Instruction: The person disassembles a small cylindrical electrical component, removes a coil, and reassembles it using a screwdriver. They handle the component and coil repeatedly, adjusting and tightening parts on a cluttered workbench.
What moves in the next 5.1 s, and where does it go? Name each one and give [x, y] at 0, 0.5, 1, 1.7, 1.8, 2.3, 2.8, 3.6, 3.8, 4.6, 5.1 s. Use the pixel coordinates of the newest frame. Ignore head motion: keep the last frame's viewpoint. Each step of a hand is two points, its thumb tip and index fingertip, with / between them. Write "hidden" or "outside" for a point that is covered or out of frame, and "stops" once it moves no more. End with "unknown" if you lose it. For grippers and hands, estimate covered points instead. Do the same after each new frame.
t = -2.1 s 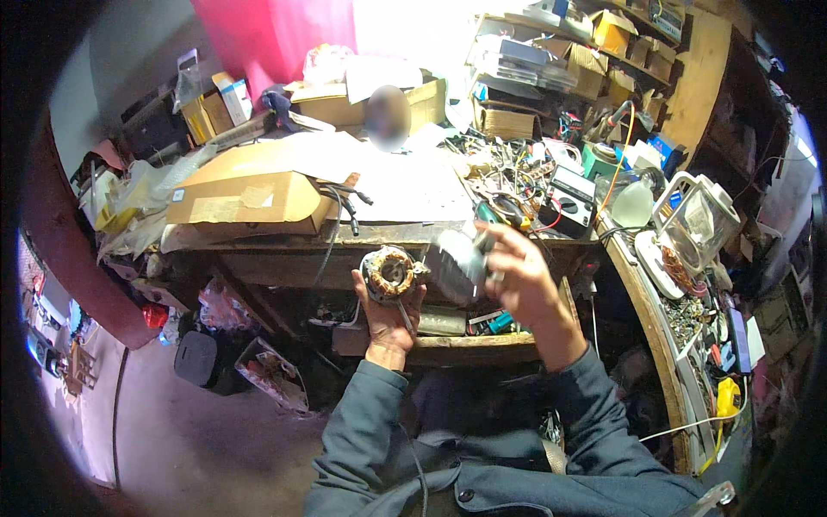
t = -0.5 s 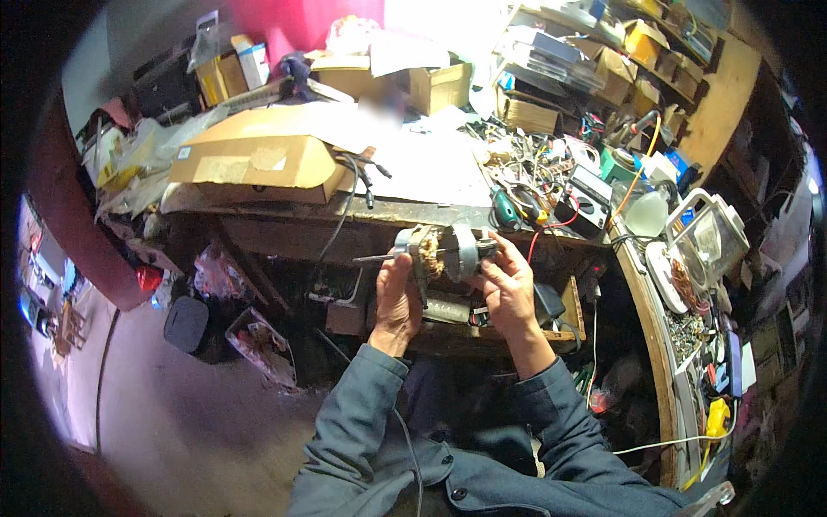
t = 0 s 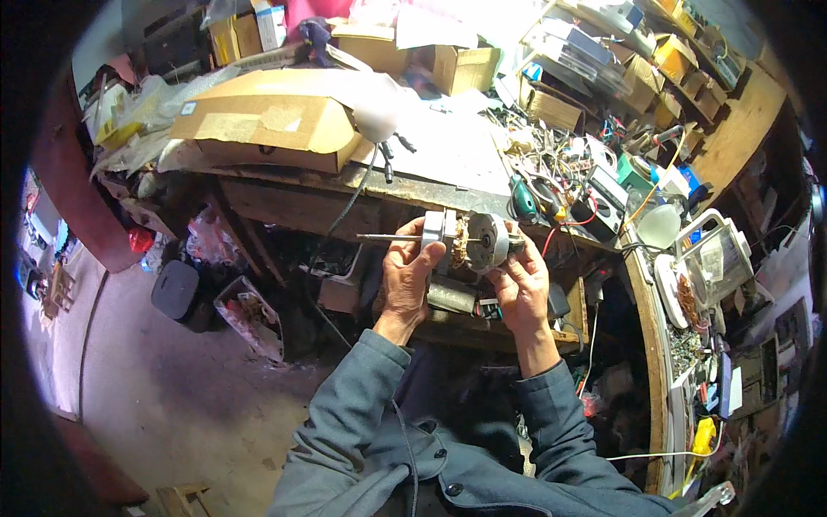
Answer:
electric motor body with copper coil and shaft: [442, 238] [442, 238] [449, 244] [440, 253] [435, 254] [429, 259] [435, 257] [433, 262] [427, 264] [431, 245] [433, 257]
gray metal motor end cover: [488, 242] [488, 245] [489, 252] [474, 264] [467, 265] [461, 277] [464, 275] [464, 284] [457, 287] [465, 258] [467, 272]
left hand: [442, 245]/[431, 219] [443, 247]/[431, 218] [451, 257]/[434, 221] [429, 263]/[437, 228] [414, 258]/[441, 229] [395, 241]/[440, 235] [410, 242]/[443, 237] [406, 255]/[438, 239] [404, 256]/[437, 241] [408, 239]/[439, 228] [418, 265]/[435, 233]
right hand: [508, 256]/[510, 224] [501, 263]/[513, 229] [493, 274]/[509, 231] [469, 295]/[494, 246] [465, 298]/[490, 248] [479, 247]/[457, 240] [469, 215]/[467, 200] [459, 208]/[455, 190] [446, 209]/[440, 185] [466, 286]/[490, 232] [463, 301]/[488, 250]

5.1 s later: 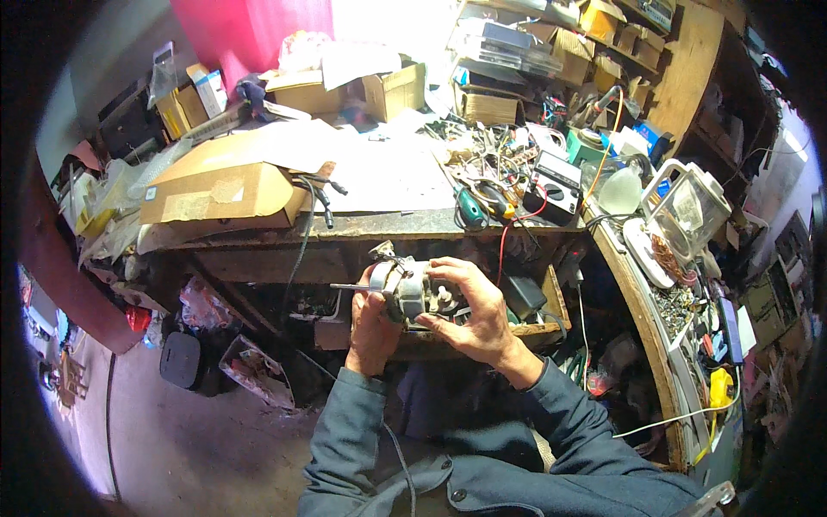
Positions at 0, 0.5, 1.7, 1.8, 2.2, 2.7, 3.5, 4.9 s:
left hand: [373, 296]/[389, 261] [393, 290]/[393, 259] [378, 296]/[394, 270] [376, 296]/[392, 268] [375, 296]/[392, 266] [374, 302]/[393, 268] [384, 306]/[388, 268] [372, 302]/[388, 266]
right hand: [422, 320]/[434, 267] [413, 263]/[420, 252] [425, 319]/[418, 238] [423, 318]/[422, 241] [421, 316]/[425, 260] [416, 322]/[424, 266] [420, 329]/[427, 266] [411, 330]/[422, 267]

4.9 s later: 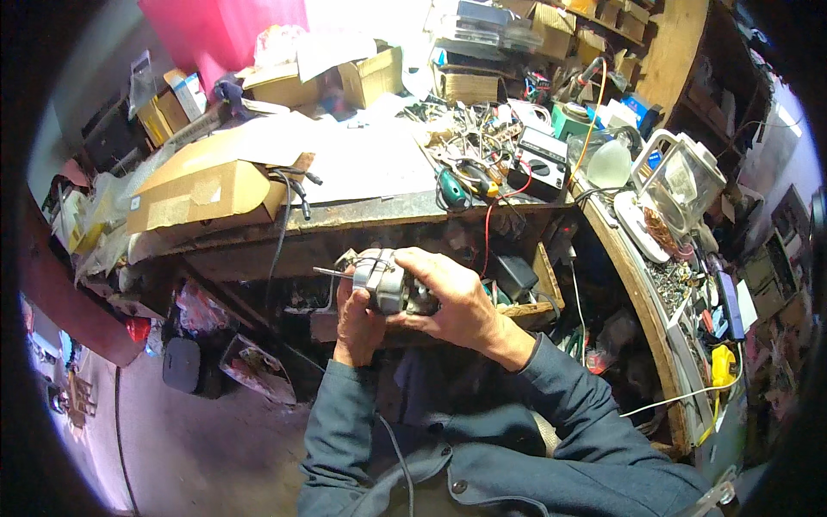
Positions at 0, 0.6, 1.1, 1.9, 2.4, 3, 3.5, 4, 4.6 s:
electric motor body with copper coil and shaft: [371, 275] [376, 269] [385, 254] [385, 257] [383, 257] [392, 259] [388, 256] [375, 255] [373, 255]
gray metal motor end cover: [399, 288] [401, 279] [407, 261] [398, 266] [397, 263] [391, 285] [388, 280] [398, 272] [404, 267]
left hand: [357, 291]/[373, 254] [359, 276]/[377, 251] [362, 256]/[377, 248] [410, 299]/[380, 239] [414, 282]/[385, 243] [374, 309]/[384, 251] [373, 305]/[383, 247] [416, 292]/[358, 245] [423, 283]/[358, 243]
right hand: [398, 318]/[404, 253] [397, 310]/[409, 248] [397, 284]/[420, 238] [412, 292]/[416, 234] [412, 292]/[416, 236] [413, 287]/[405, 255] [410, 279]/[401, 249] [405, 179]/[403, 176] [395, 166]/[398, 162]

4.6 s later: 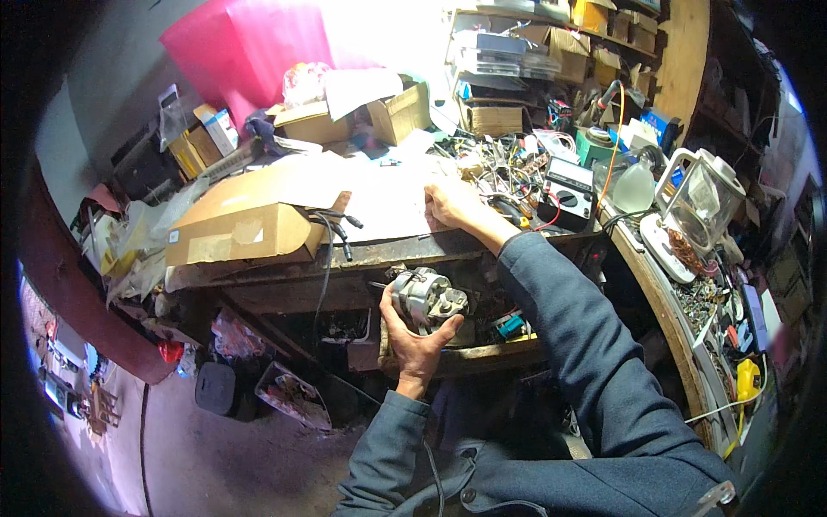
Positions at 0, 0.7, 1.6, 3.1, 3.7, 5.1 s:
electric motor body with copper coil and shaft: [411, 292] [416, 297] [420, 296] [440, 295] [448, 295] [445, 300]
gray metal motor end cover: [441, 302] [439, 305] [442, 305] [461, 301] [467, 301] [468, 305]
small metal screw: [428, 194] [443, 301] hidden [461, 296] [469, 294] hidden
left hand: [459, 317]/[396, 280] [471, 315]/[404, 287] [478, 318]/[411, 287] [470, 317]/[427, 283] [474, 320]/[431, 286] [474, 326]/[433, 292]
right hand: [428, 203]/[431, 199] [447, 303]/[453, 294] [453, 302]/[451, 295] [469, 296]/[470, 285] [468, 294]/[474, 278] [470, 307]/[466, 279]

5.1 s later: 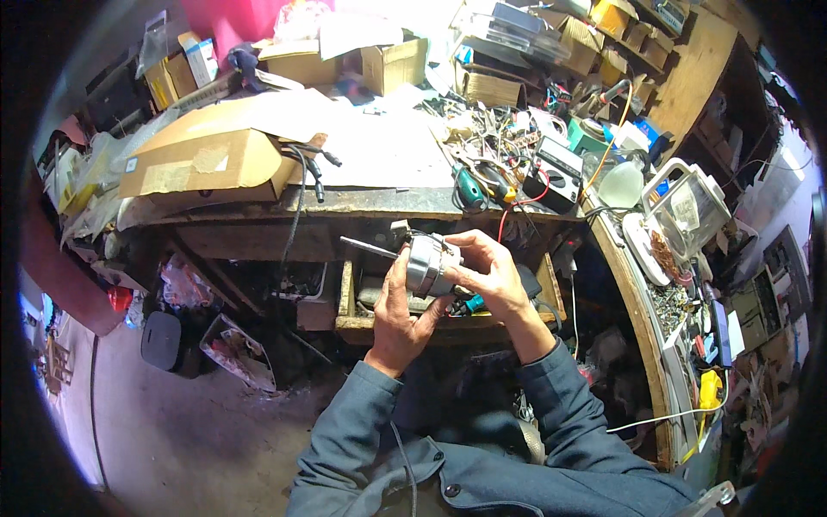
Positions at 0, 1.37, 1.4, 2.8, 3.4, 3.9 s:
left hand: [445, 294]/[406, 251] [450, 287]/[419, 240] [450, 287]/[419, 239] [418, 238]/[415, 231] [419, 248]/[416, 239] [419, 249]/[416, 241]
right hand: [446, 272]/[443, 242] [443, 256]/[425, 233] [445, 255]/[426, 233] [443, 253]/[428, 232] [441, 255]/[428, 234] [439, 258]/[427, 234]

